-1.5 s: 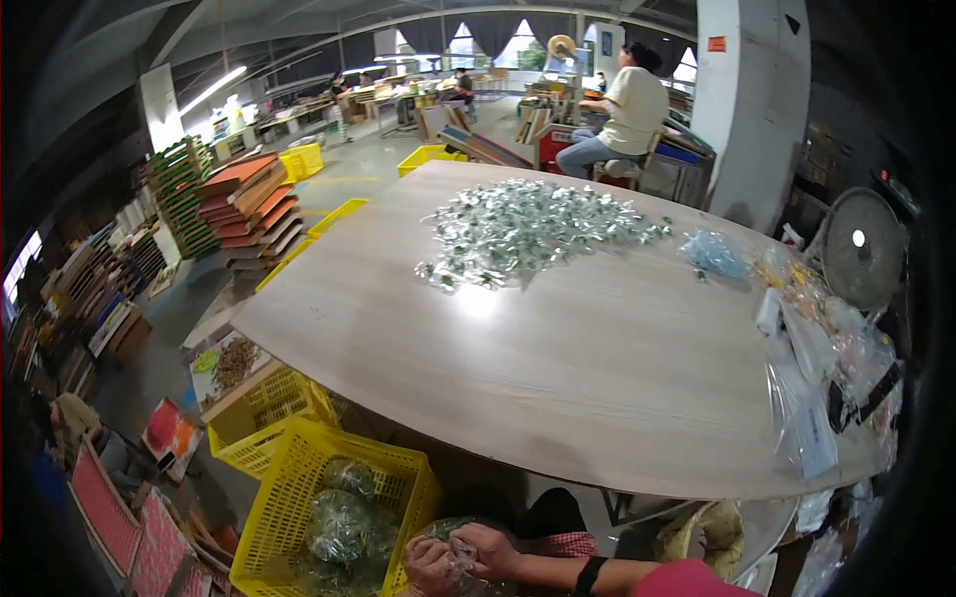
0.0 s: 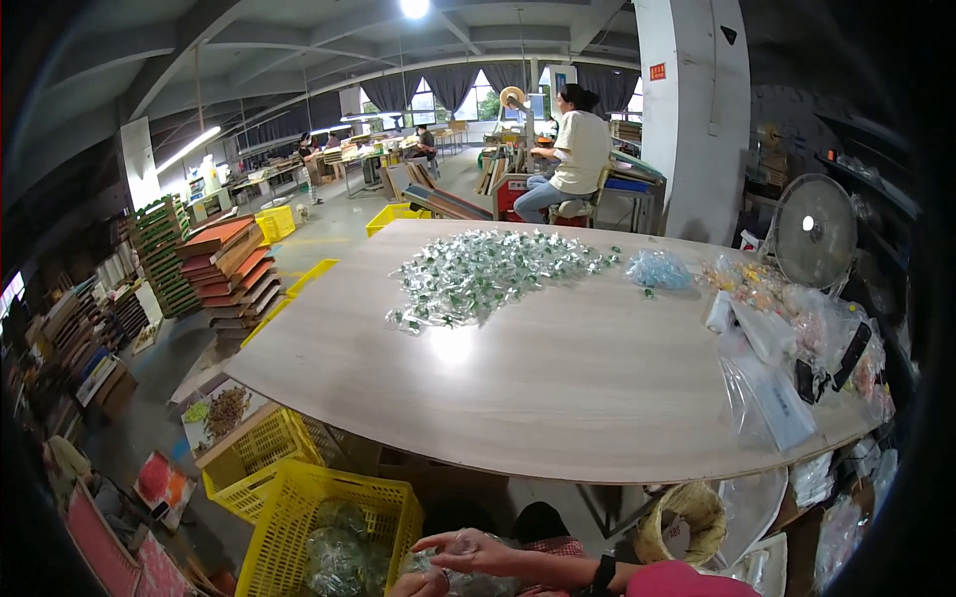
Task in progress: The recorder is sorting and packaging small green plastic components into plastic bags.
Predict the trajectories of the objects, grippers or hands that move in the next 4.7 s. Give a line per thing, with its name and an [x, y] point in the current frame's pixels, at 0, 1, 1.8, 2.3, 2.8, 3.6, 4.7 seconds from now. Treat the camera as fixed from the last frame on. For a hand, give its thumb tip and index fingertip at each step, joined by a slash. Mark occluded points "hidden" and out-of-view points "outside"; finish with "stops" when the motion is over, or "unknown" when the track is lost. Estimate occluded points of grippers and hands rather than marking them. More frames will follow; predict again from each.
clear bag full of green components: [466, 572] [446, 572] [440, 567] [452, 580] [452, 587] [442, 577] [438, 577]
left hand: [432, 577]/[431, 593] [415, 561]/[430, 540] [436, 568]/[448, 567] [445, 596]/[447, 592] [439, 579]/[432, 578] [399, 587]/outside [417, 567]/[421, 574]
right hand: [433, 557]/[417, 553] [441, 536]/[414, 554] [461, 585]/[451, 582] [437, 564]/[417, 553] [435, 561]/[413, 555] [470, 551]/[474, 550] [437, 564]/[429, 560]

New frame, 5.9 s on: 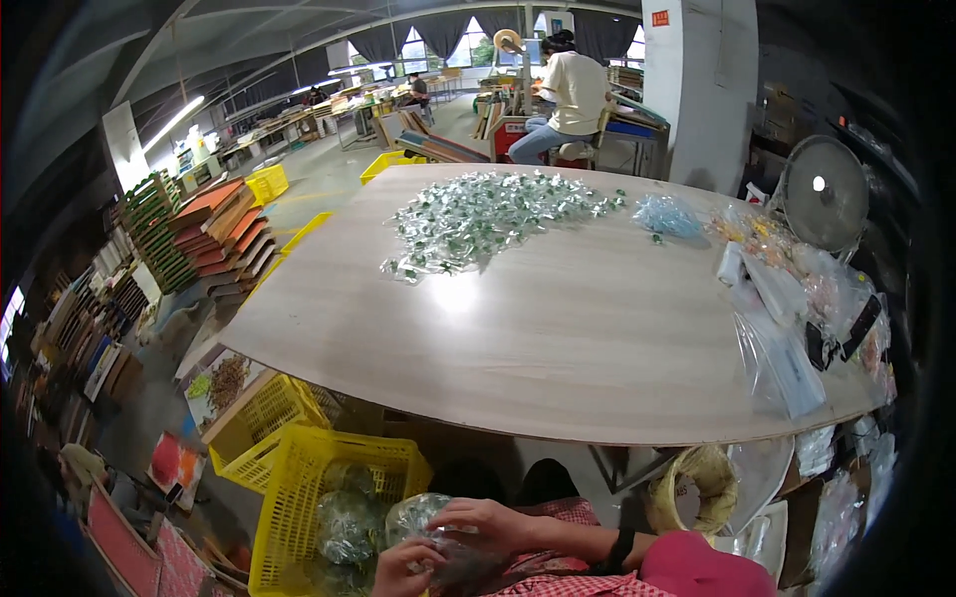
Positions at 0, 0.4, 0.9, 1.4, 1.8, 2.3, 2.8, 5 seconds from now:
clear bag full of green components: [441, 537] [451, 543] [448, 540] [455, 535] [456, 531] [368, 512] [353, 524] [353, 524]
left hand: [434, 564]/[439, 563] [437, 559]/[441, 559] [432, 546]/[430, 546] [435, 562]/[431, 567] [459, 536]/[450, 519] [342, 509]/[332, 510] [332, 485]/[311, 458] unknown
right hand: [450, 542]/[431, 529] [454, 554]/[415, 532] [432, 523]/[417, 512] [451, 519]/[462, 513] [474, 489]/[468, 487] [518, 492]/[513, 489] [521, 509]/[511, 502] unknown

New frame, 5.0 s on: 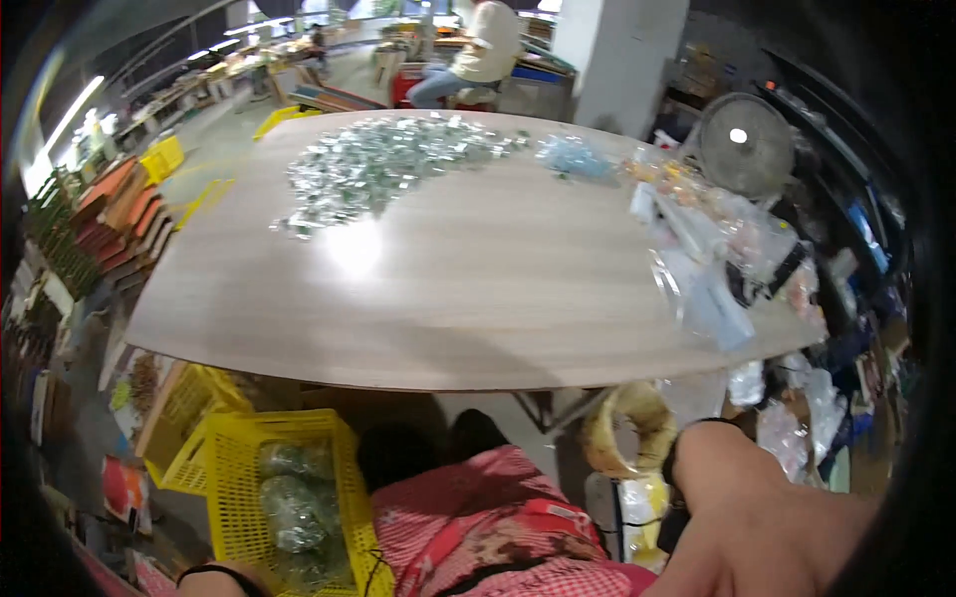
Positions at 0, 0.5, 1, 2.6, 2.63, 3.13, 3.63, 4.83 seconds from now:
empty clear plastic bag: [698, 298] [698, 298] [698, 298] [706, 287] [703, 283] [529, 312] [428, 399] [454, 423]

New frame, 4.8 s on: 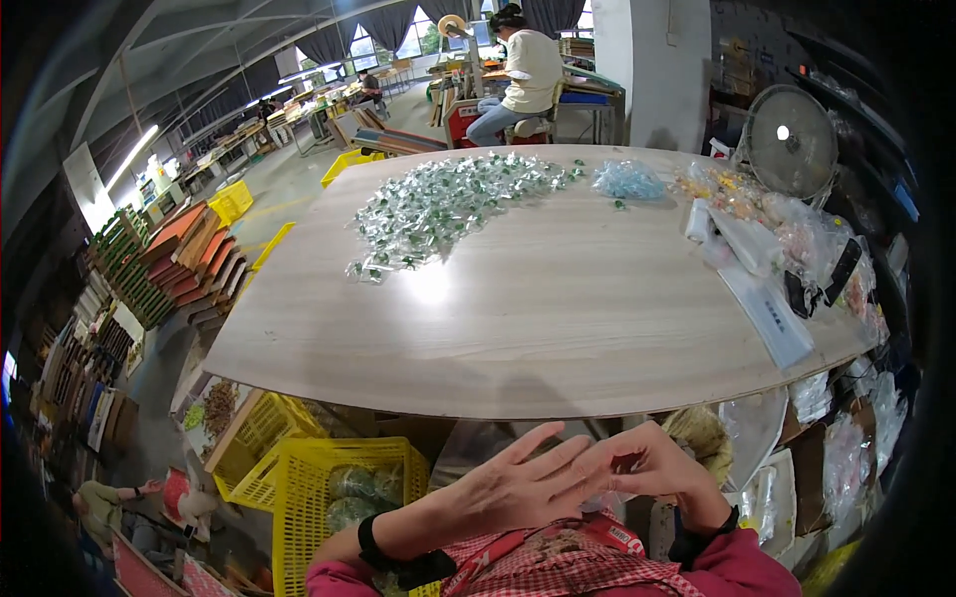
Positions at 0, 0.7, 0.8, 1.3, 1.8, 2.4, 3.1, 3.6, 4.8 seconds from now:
empty clear plastic bag: [500, 448] [593, 457] [601, 456] [622, 524] [636, 542] [644, 548] [647, 536] [657, 513] [661, 499]
left hand: [575, 501]/[600, 470] [591, 520]/[604, 503] [591, 499]/[599, 480] [596, 489]/[596, 482] [620, 532]/[618, 529] [625, 533]/[620, 529] [647, 517]/[643, 510] [617, 477]/[609, 472] [631, 462]/[627, 452]
right hand: [596, 481]/[592, 473] [655, 406]/[660, 408] [656, 432]/[660, 430] [622, 550]/[615, 535] [631, 555]/[637, 524] [650, 537]/[646, 531] [663, 520]/[662, 521] [699, 508]/[703, 505] [704, 470]/[704, 463]

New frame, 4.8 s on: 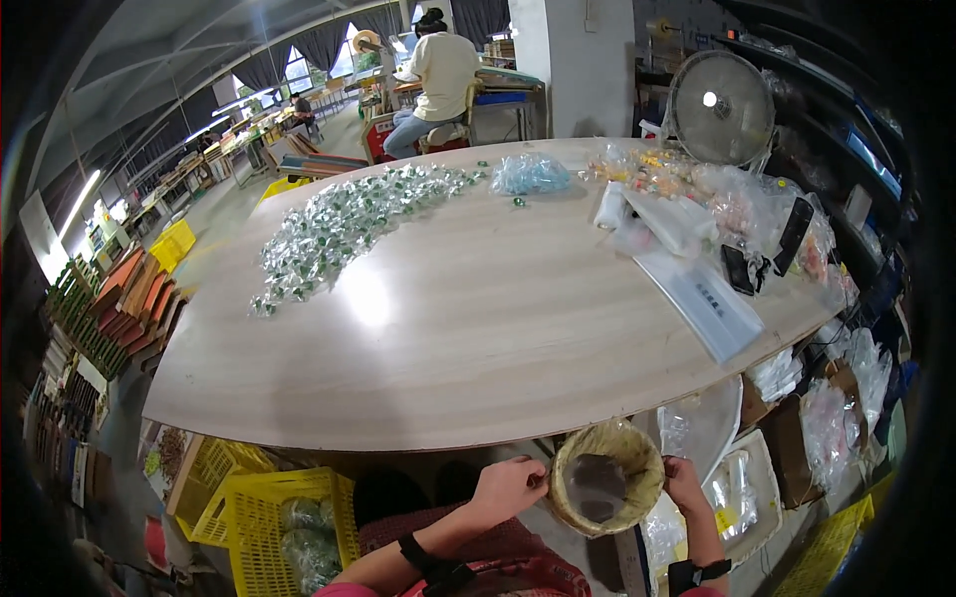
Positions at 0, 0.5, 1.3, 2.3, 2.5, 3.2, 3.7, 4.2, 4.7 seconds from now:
pile of wrapped green components: [336, 224] [336, 224] [347, 226] [370, 246] [379, 239] [369, 249] stops
green component in clear wrapper: hidden hidden hidden hidden hidden [563, 330] [627, 329] [633, 319] [617, 325]
left hand: [544, 484]/[539, 473] [533, 511]/[541, 500] [302, 261]/[286, 243] [389, 286]/[391, 259] [383, 291]/[389, 262] [479, 382]/[472, 328] [518, 349]/[512, 302] [487, 368]/[487, 325] [502, 387]/[517, 349]
right hand: [647, 478]/[646, 470] [661, 503]/[663, 483] [536, 244]/[531, 215] [410, 271]/[412, 247] [461, 284]/[471, 261] [553, 347]/[559, 309] [611, 326]/[614, 327] [642, 301]/[634, 304] [591, 324]/[595, 313]

